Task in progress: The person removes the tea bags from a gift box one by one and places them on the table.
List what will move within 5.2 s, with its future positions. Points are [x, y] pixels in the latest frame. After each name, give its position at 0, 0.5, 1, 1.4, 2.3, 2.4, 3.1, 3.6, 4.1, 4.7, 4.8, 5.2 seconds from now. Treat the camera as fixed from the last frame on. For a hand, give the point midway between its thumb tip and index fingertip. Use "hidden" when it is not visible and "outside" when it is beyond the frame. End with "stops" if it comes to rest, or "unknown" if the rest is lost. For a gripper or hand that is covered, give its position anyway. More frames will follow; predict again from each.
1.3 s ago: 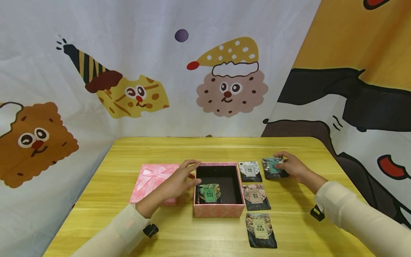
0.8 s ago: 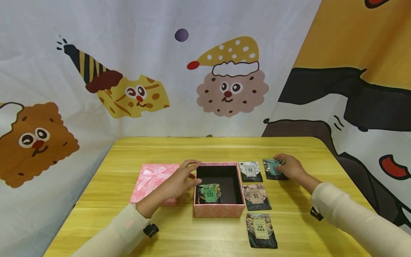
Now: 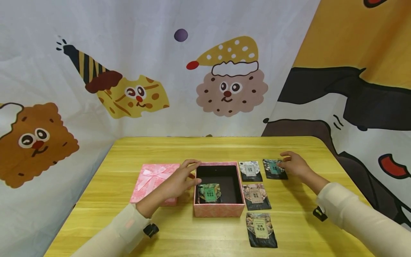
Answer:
right hand: [281, 159] [278, 159] [271, 160] [264, 162] [244, 168] [242, 169] [221, 173] [211, 177] [204, 182] [206, 190] [206, 191] [207, 196]

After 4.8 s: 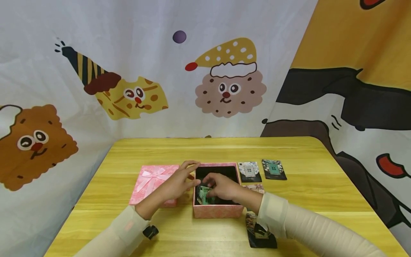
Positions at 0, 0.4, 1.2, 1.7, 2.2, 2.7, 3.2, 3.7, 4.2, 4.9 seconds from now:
green-label tea packet: [207, 196] [207, 195] [211, 186] [214, 180] [224, 172] [237, 175] [251, 178] [265, 180] [276, 186] [281, 196]
right hand: [205, 192] [206, 196] [207, 181] [210, 174] [220, 165] [233, 167] [245, 169] [259, 171] [271, 178] [278, 187]

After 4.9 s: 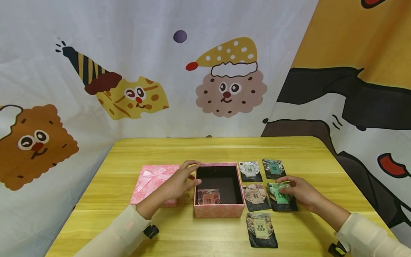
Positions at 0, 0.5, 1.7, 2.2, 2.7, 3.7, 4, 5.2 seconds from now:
right hand: [279, 187] [280, 187] [279, 183] [272, 182] [260, 179] [239, 176] [235, 175] [205, 185]

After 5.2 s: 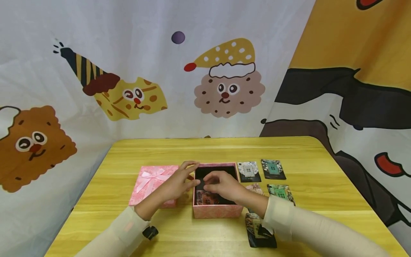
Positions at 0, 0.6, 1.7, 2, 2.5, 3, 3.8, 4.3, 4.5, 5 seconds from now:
red-label tea packet: [207, 198] [205, 198] [207, 194] [207, 193] [208, 191] [208, 189] [214, 186] [223, 185] [228, 184] [243, 185]
right hand: [204, 185] [201, 192] [204, 193] [204, 189] [203, 186] [205, 184] [211, 178] [218, 175] [223, 174] [239, 174]

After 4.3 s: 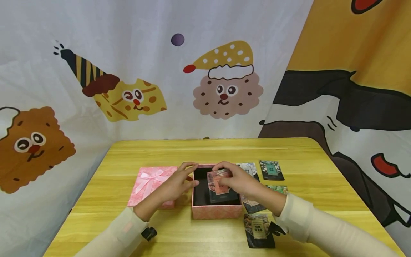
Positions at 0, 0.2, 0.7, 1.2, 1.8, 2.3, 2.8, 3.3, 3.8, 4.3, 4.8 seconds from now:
red-label tea packet: [222, 186] [227, 184] [242, 185] [259, 191] [272, 201] [280, 217] [286, 227] stops
right hand: [217, 176] [222, 175] [237, 175] [253, 179] [265, 190] [275, 206] [281, 217] [281, 217] [282, 215] [269, 191] [253, 176]

